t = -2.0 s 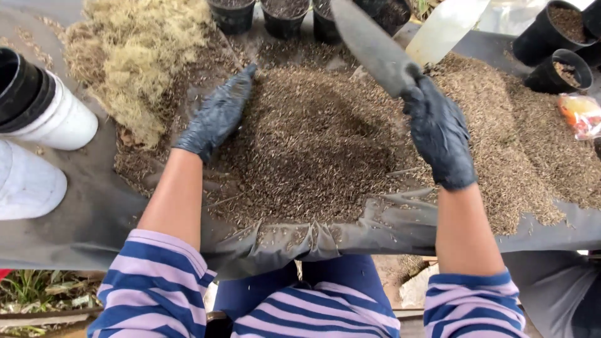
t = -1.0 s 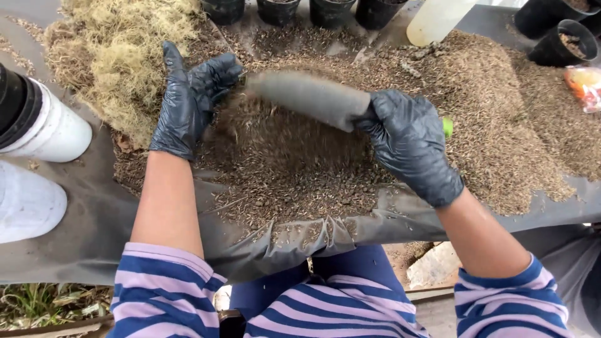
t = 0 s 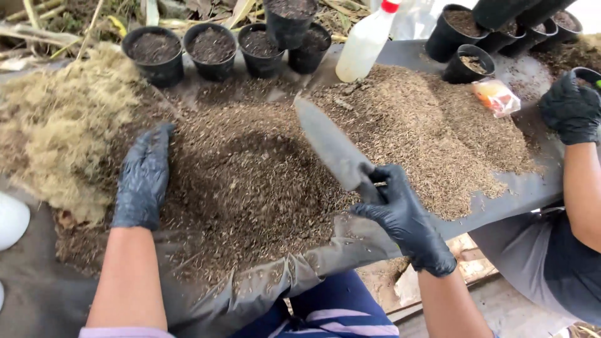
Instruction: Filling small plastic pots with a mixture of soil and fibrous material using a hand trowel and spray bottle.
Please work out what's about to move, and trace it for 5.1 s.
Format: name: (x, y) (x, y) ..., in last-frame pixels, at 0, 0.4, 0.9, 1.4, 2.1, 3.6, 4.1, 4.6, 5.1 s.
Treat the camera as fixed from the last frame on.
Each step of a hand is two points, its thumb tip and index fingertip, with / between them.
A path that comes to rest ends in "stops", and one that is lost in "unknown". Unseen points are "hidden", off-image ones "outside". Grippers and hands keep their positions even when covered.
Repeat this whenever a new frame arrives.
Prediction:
metal hand trowel with grey and green handle: (352, 171) (352, 153) (327, 110) (300, 120) (314, 101) (283, 109) (311, 92) (312, 92) (283, 139)
pile of soil and husk mixture: (254, 188) (259, 186) (250, 175) (256, 179) (265, 184) (257, 179) (263, 178) (264, 184) (231, 186)
left hand: (170, 126)/(174, 127) (181, 126)/(179, 125) (173, 131)/(175, 106) (217, 124)/(198, 114) (244, 125)/(240, 106) (190, 136)/(184, 118) (243, 146)/(224, 109) (209, 145)/(216, 121) (96, 113)/(159, 110)
right hand: (350, 204)/(368, 175) (353, 179)/(361, 172) (339, 143)/(350, 125) (306, 147)/(315, 142) (323, 116)/(329, 105) (292, 124)/(299, 119) (321, 107)/(325, 96) (318, 109)/(326, 101) (300, 157)/(297, 130)

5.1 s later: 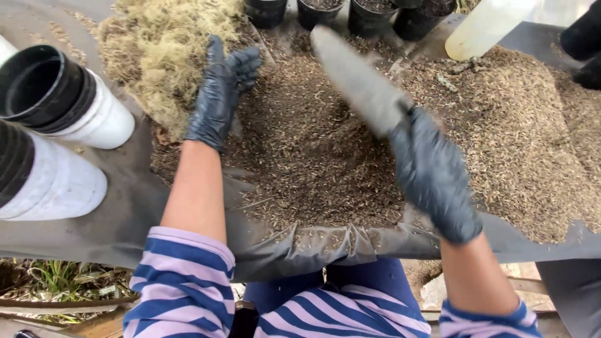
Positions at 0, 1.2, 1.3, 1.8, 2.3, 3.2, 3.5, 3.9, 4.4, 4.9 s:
metal hand trowel with grey and green handle: (385, 109) (416, 200) (410, 206) (384, 165) (449, 108) (420, 97) (433, 86) (393, 88) (389, 56) (387, 55)
pile of soil and husk mixture: (315, 146) (322, 134) (323, 138) (332, 134) (344, 143) (346, 136) (335, 143) (325, 145) stops
left hand: (210, 40)/(259, 52) (238, 42)/(280, 62) (246, 45)/(283, 62) (310, 64)/(305, 57) (280, 62)/(275, 49) (306, 80)/(300, 52) (276, 51)/(271, 52) (282, 87)/(288, 68) (265, 62)/(266, 54) (313, 82)/(304, 47)
right hand: (400, 133)/(404, 103) (438, 183)/(419, 173) (439, 194)/(414, 183) (410, 152)/(388, 139) (438, 151)/(457, 129) (422, 131)/(413, 137) (434, 113)/(446, 103) (389, 109)/(402, 103) (396, 72)/(408, 70) (394, 70)/(400, 61)

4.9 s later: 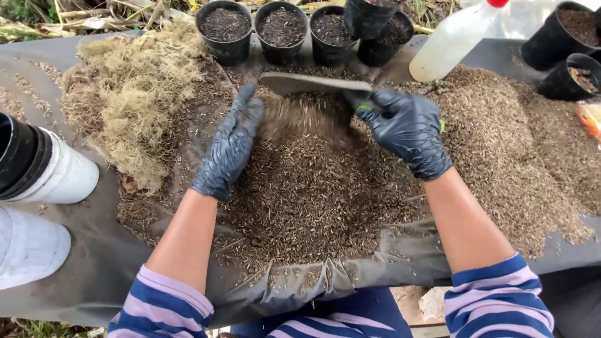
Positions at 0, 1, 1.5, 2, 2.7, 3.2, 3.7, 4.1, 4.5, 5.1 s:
metal hand trowel with grey and green handle: (349, 88) (364, 99) (363, 98) (365, 98) (366, 98) (366, 96) (361, 97) (349, 83) (336, 101) (373, 164)
pile of soil and husk mixture: (300, 178) (312, 186) (315, 187) (308, 182) (305, 179) (308, 176) (312, 176) (303, 177) (297, 178) (290, 186)
left hand: (279, 120)/(267, 86) (307, 120)/(281, 116) (322, 123)/(298, 97) (285, 125)/(275, 108) (236, 109)/(231, 110) (271, 91)/(272, 84) (282, 95)/(290, 89) (223, 93)/(239, 89) (228, 93)/(250, 94) (195, 90)/(246, 99)
right hand: (358, 103)/(363, 92) (374, 112)/(380, 103) (370, 108)/(378, 98) (369, 109)/(378, 101) (369, 109)/(379, 103) (369, 108)/(377, 104) (368, 112)/(374, 101) (356, 93)/(367, 88) (347, 119)/(353, 114) (386, 181)/(402, 160)

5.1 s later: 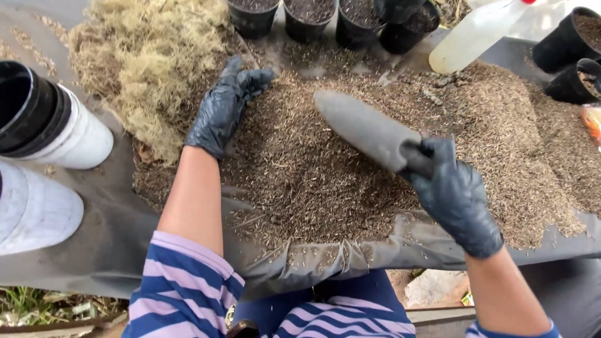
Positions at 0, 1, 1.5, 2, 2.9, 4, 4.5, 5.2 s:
metal hand trowel with grey and green handle: (396, 148) (368, 188) (345, 184) (359, 155) (402, 113) (365, 88) (397, 69) (386, 78)
pile of soil and husk mixture: (315, 164) (313, 159) (303, 148) (309, 162) (329, 151) (322, 156) (324, 156) (317, 159)
left hand: (232, 55)/(275, 72) (226, 57)/(271, 77) (218, 53)/(270, 73) (220, 52)/(272, 70) (275, 91)/(263, 88) (252, 113)/(247, 82) (269, 64)/(258, 69) (252, 93)/(243, 81)
right hand: (407, 165)/(426, 146) (391, 185)/(373, 167) (347, 194)/(372, 177) (409, 209)/(400, 199) (403, 136)/(408, 132) (373, 109)/(375, 102) (408, 88)/(409, 76) (397, 100)/(396, 84)

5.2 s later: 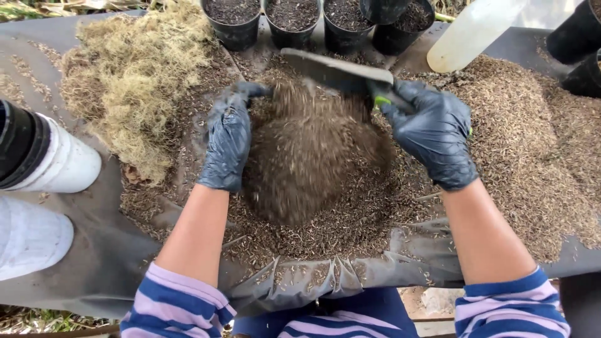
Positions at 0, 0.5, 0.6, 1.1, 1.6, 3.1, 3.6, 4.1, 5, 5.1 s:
metal hand trowel with grey and green handle: (374, 83) (333, 86) (345, 94) (461, 149) (392, 144) (373, 143) (308, 232) (370, 180) (391, 140) (400, 124)
pile of soil and husk mixture: (310, 169) (311, 171) (313, 175) (315, 172) (318, 172) (302, 179) (301, 169) (295, 175) (305, 168) (311, 171)
left hand: (243, 103)/(235, 91) (253, 102)/(245, 92) (255, 102)/(251, 92) (255, 118)/(226, 127) (308, 139)/(293, 105) (201, 77)/(262, 88) (190, 74)/(254, 86) (189, 75)/(255, 84) (206, 91)/(240, 82) (218, 109)/(234, 93)
right hand: (387, 105)/(386, 88) (342, 105)/(341, 90) (357, 114)/(355, 93) (465, 173)/(472, 172) (390, 176)/(397, 169) (373, 152)/(384, 132) (328, 225)/(323, 209) (370, 199)/(389, 176) (391, 147)/(403, 145) (398, 144)/(414, 124)

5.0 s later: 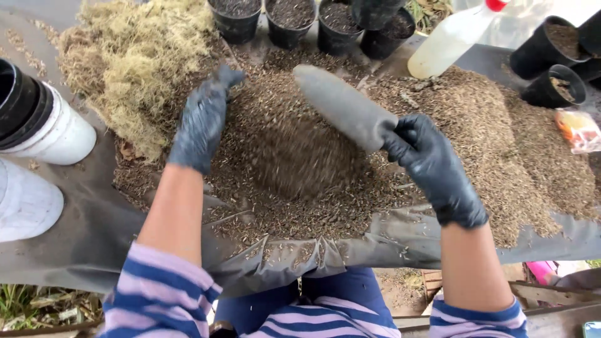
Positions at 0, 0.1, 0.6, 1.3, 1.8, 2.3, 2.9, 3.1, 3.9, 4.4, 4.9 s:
metal hand trowel with grey and green handle: (377, 130) (387, 117) (396, 117) (380, 90) (354, 92) (376, 71) (381, 86) (382, 87) (394, 87) stops
pile of soil and husk mixture: (299, 155) (304, 158) (312, 159) (302, 155) (307, 158) (316, 161) (320, 160) (324, 159) (305, 161) (311, 160) (296, 156)
left hand: (208, 78)/(241, 73) (220, 94)/(235, 82) (248, 95)/(242, 97) (225, 59)/(242, 54) (269, 81)/(261, 64) (313, 93)/(307, 74) (316, 109)/(318, 76) (316, 113)/(335, 71) (254, 78)/(260, 72) (287, 84)/(294, 78) (252, 52)/(267, 48)
right hand: (378, 135)/(388, 136) (384, 133)/(398, 119) (393, 131)/(397, 133) (368, 113)/(387, 107) (358, 100)/(361, 101) (377, 88)/(382, 80) (386, 96)/(388, 89) (393, 93)/(393, 87) (378, 110)/(395, 97) (317, 104)/(341, 91) (327, 126)/(320, 97)

